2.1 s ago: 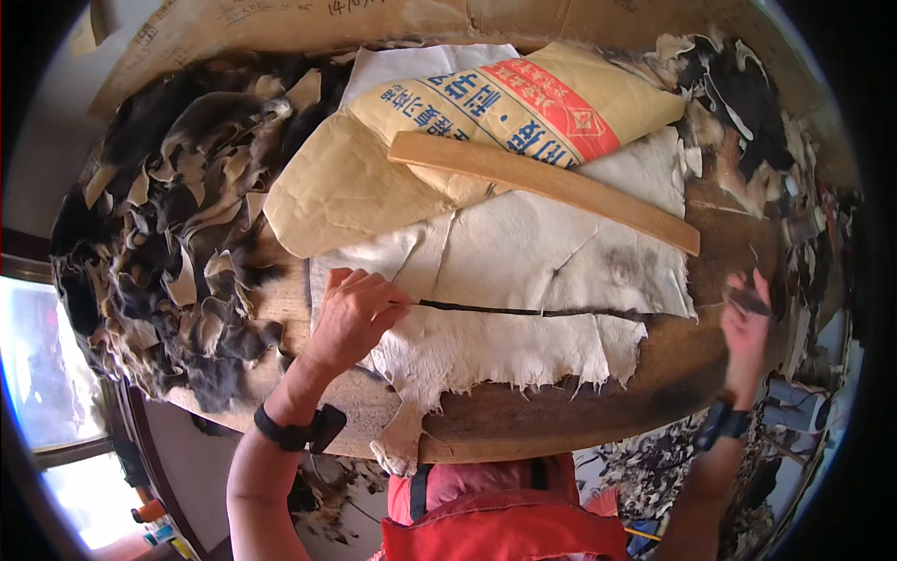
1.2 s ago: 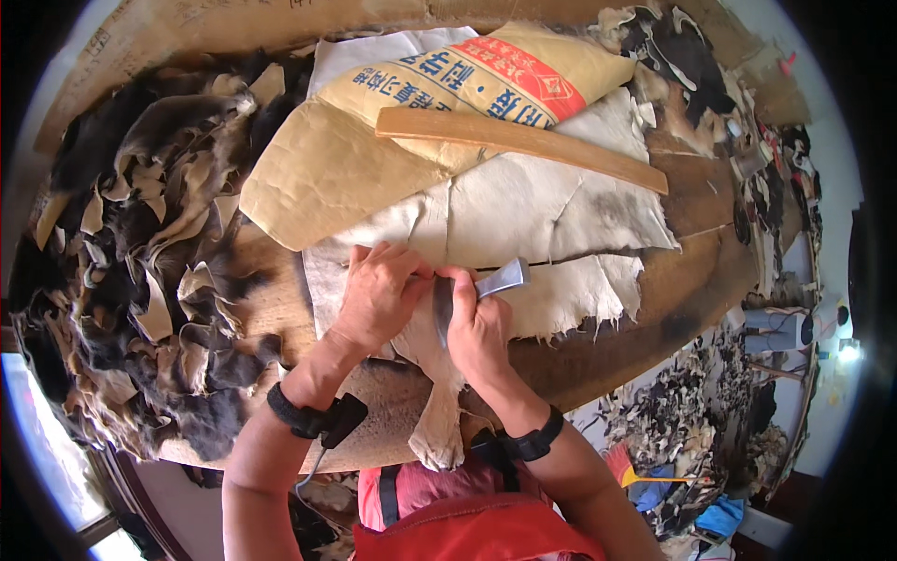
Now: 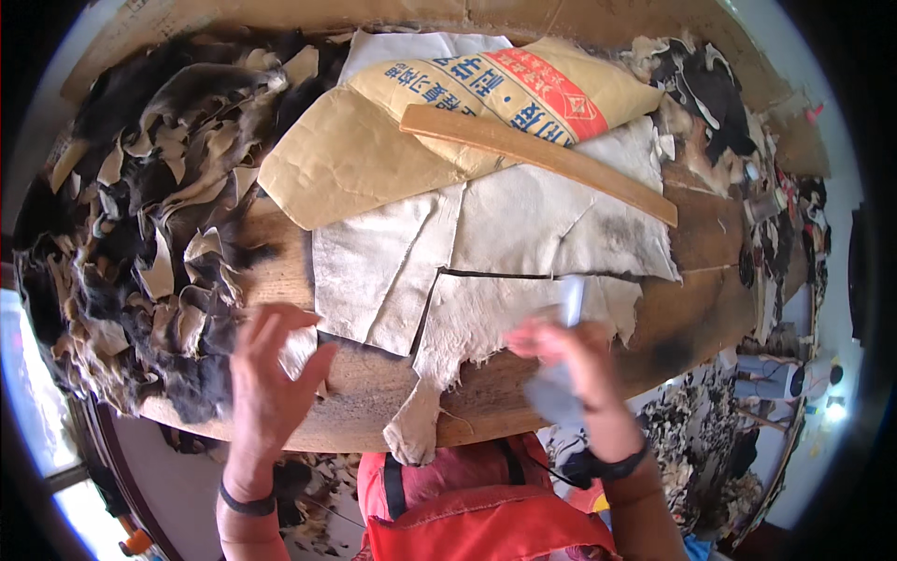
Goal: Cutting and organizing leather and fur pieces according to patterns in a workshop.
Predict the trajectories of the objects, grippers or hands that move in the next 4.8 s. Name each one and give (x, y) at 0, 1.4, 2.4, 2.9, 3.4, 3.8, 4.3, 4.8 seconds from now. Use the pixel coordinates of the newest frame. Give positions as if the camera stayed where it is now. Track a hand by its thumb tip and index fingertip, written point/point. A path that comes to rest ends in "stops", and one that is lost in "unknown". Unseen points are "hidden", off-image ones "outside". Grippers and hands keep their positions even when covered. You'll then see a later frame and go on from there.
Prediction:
flared metal leather knife: (562, 358) (723, 286) stops
long ragged pale hide strip: (493, 311) (500, 319) (551, 319) (556, 321) (556, 310) (547, 315) (535, 314) (532, 315)
left hand: (320, 343)/(313, 321) (443, 348)/(440, 389) (523, 365)/(502, 299) (529, 366)/(495, 303) unknown
right hand: (539, 324)/(525, 319) (511, 237)/(534, 188) (605, 310)/(605, 314) (602, 325)/(591, 330) (611, 290)/(630, 279) (599, 307)/(605, 293) (609, 291)/(624, 273) (587, 291)/(598, 271)

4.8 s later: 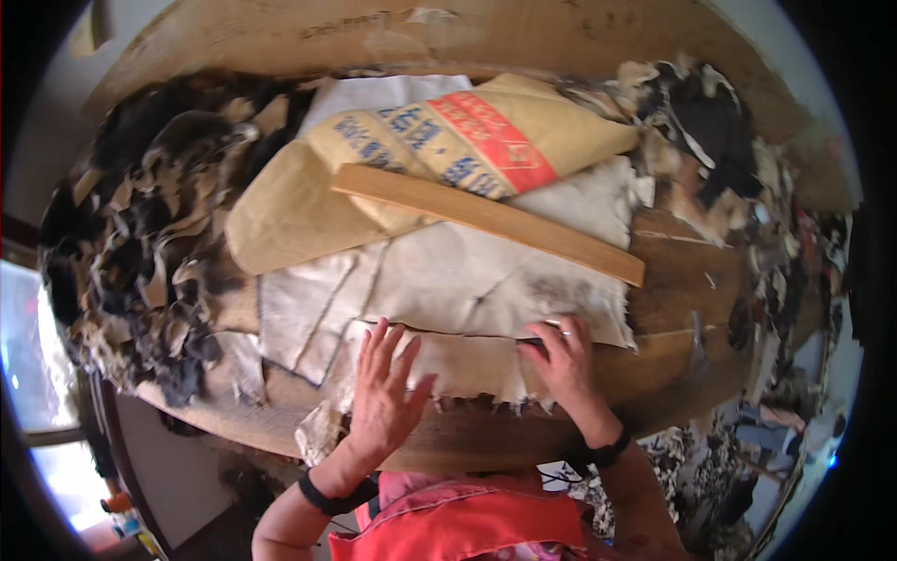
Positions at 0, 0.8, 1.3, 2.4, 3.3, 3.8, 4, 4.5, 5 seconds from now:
long ragged pale hide strip: (455, 366) (419, 365) (425, 362) (421, 362) (477, 351) (488, 358) (424, 361) stops
needle with white thread: hidden hidden hidden hidden hidden (705, 432) (715, 390) (639, 369) (524, 338)
left hand: (430, 377)/(421, 341) (499, 353)/(509, 330) (496, 353)/(500, 342) (500, 355)/(503, 341) (474, 327)/(478, 319) (488, 333)/(492, 326) (501, 338)/(505, 331) stops
right hand: (522, 347)/(533, 329) (522, 371)/(531, 336) (528, 370)/(535, 347) (525, 353)/(530, 337) (673, 392)/(688, 388) (695, 437)/(692, 442) (706, 400)/(703, 399) (534, 319)/(532, 312) (522, 339)/(526, 307)

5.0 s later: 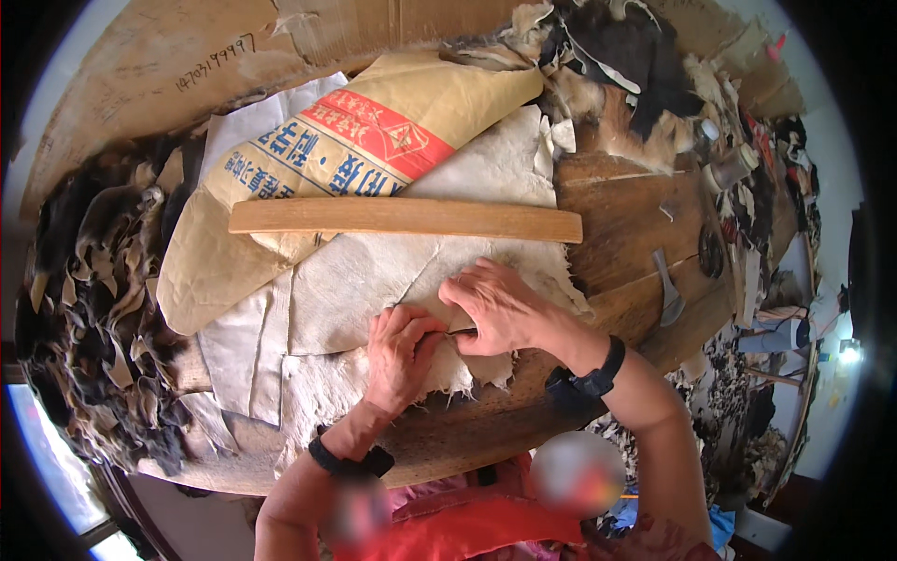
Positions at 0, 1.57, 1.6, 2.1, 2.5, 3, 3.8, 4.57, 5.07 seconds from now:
long ragged pale hide strip: (362, 381) (355, 378) (354, 378) (359, 380) (361, 380) (351, 384) (351, 383) (394, 382) (339, 398)
needle with white thread: (460, 331) (582, 360) (581, 360) (504, 392) (464, 344) (441, 342) (452, 349) (451, 354) hidden
left hand: (436, 339)/(438, 328) (437, 337)/(436, 331) (437, 337)/(436, 331) (439, 338)/(439, 329) (451, 332)/(451, 324) (444, 348)/(440, 341) (440, 333)/(436, 327) (399, 351)/(392, 332) (288, 412)/(272, 397)
right hand: (460, 331)/(453, 298) (726, 345)/(728, 340) (702, 332)/(707, 325) (540, 402)/(540, 398) (460, 358)/(459, 350) (467, 341)/(464, 333) (460, 364)/(458, 360) (450, 356)/(450, 344) (307, 373)/(303, 371)

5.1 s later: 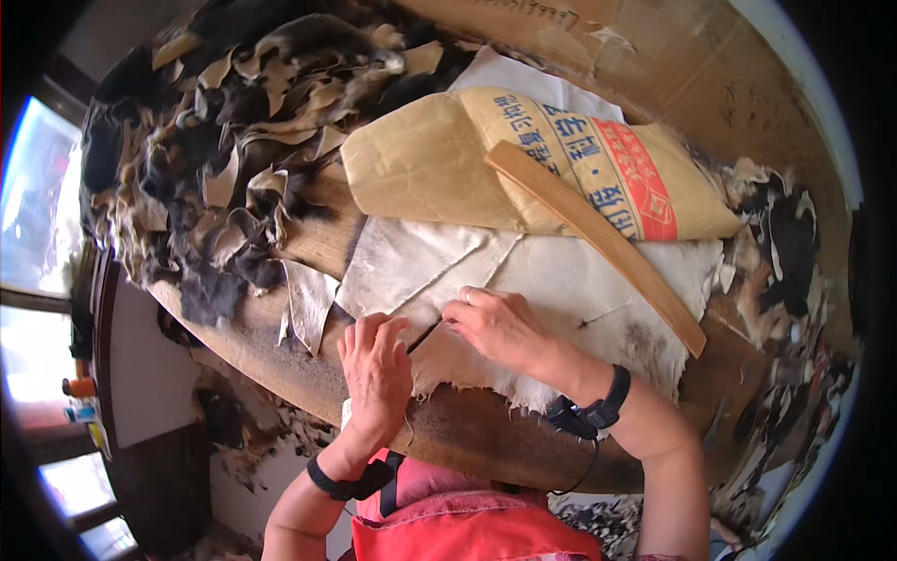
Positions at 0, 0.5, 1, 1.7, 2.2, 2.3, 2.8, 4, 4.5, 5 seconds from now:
long ragged pale hide strip: (462, 365) (454, 366) (482, 370) (476, 360) (473, 359) (477, 365) (481, 369) (473, 356) (474, 340) (461, 339)
needle with white thread: hidden hidden hidden hidden (410, 333) (412, 337) hidden (438, 440) (429, 396) (388, 393)
left hand: (402, 349)/(402, 326) (387, 346)/(393, 335) (425, 355)/(416, 338) (419, 345)/(417, 339) (420, 349)/(417, 341) (419, 347)/(417, 341) (417, 346)/(412, 339) (407, 357)/(395, 333) (427, 334)/(421, 329) (426, 374)/(420, 362)
right hand: (456, 327)/(455, 323) (461, 329)/(466, 323) (441, 335)/(428, 323) (431, 318)/(426, 312) (431, 324)/(424, 317) (433, 329)/(417, 315) (439, 349)/(429, 343) (523, 546)/(497, 560) (445, 379)/(440, 374) (436, 388)/(441, 382)

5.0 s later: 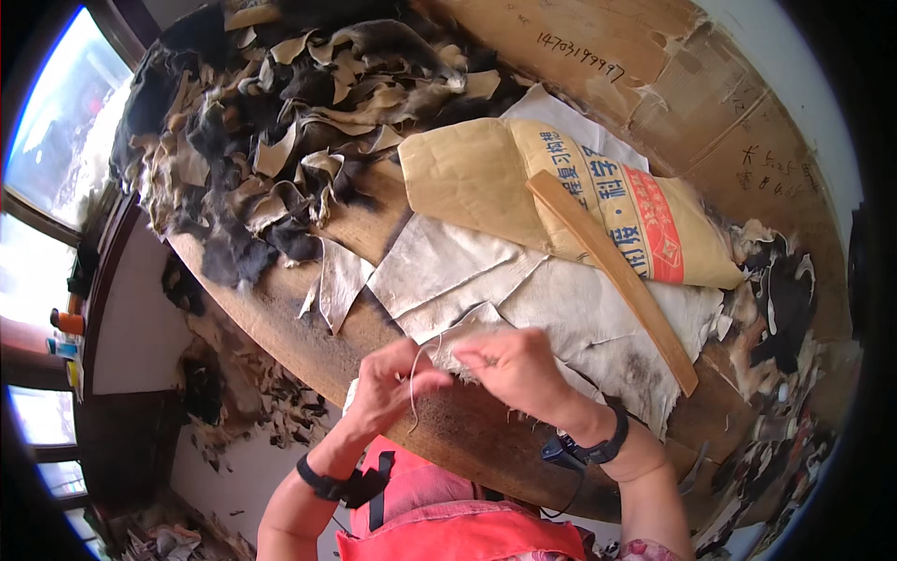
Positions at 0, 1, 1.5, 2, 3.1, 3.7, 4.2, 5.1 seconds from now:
long ragged pale hide strip: (484, 337) (494, 358) (518, 375) (532, 383) (534, 380) (516, 374) (526, 388) (373, 402)
needle with white thread: (418, 367) (544, 424) (617, 521) hidden hidden (647, 503) hidden hidden
left hand: (442, 367)/(437, 356) (430, 337)/(438, 331) (464, 349)/(477, 331) (472, 332)/(496, 308) (496, 336)/(533, 309) (555, 434)/(589, 382) (549, 439)/(583, 384) (460, 204)/(437, 149)
right hand: (453, 378)/(458, 374) (569, 456)/(584, 450) (562, 439)/(579, 425) outside outside (583, 419)/(618, 389) (597, 413)/(577, 404) (635, 344)/(655, 312)

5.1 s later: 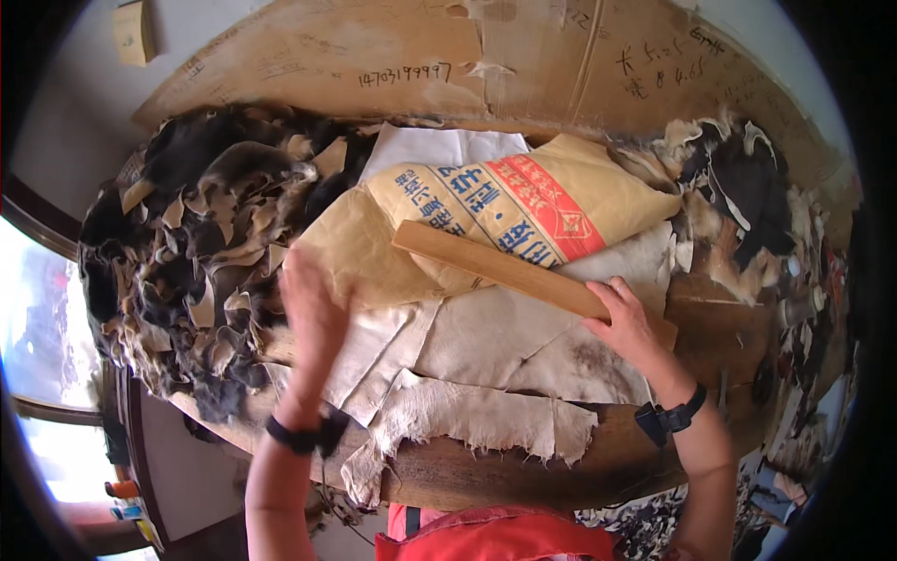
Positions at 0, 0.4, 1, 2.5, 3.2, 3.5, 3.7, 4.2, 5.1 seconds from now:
long wooden ruler: (533, 279) (667, 165) (459, 267) (447, 302) stops
vest paper pattern with printed brown back: (469, 217) (422, 243) (473, 294) (500, 276) (502, 279) (484, 280) (477, 284) stops
left hand: (352, 284)/(308, 249) (280, 373)/(291, 355) (434, 370)/(405, 315) (341, 397)/(332, 371) (330, 381)/(320, 386) (324, 380)/(315, 383) (319, 380)/(311, 384) (384, 386)/(364, 339) (524, 448)/(557, 393)
right hand: (586, 323)/(592, 284) (711, 292)/(728, 255) (576, 305)/(557, 252) (377, 353)/(357, 335) (377, 395)/(347, 364) (375, 421)/(342, 399) (368, 422)/(338, 401) (589, 421)/(591, 411) (712, 385)/(720, 386)

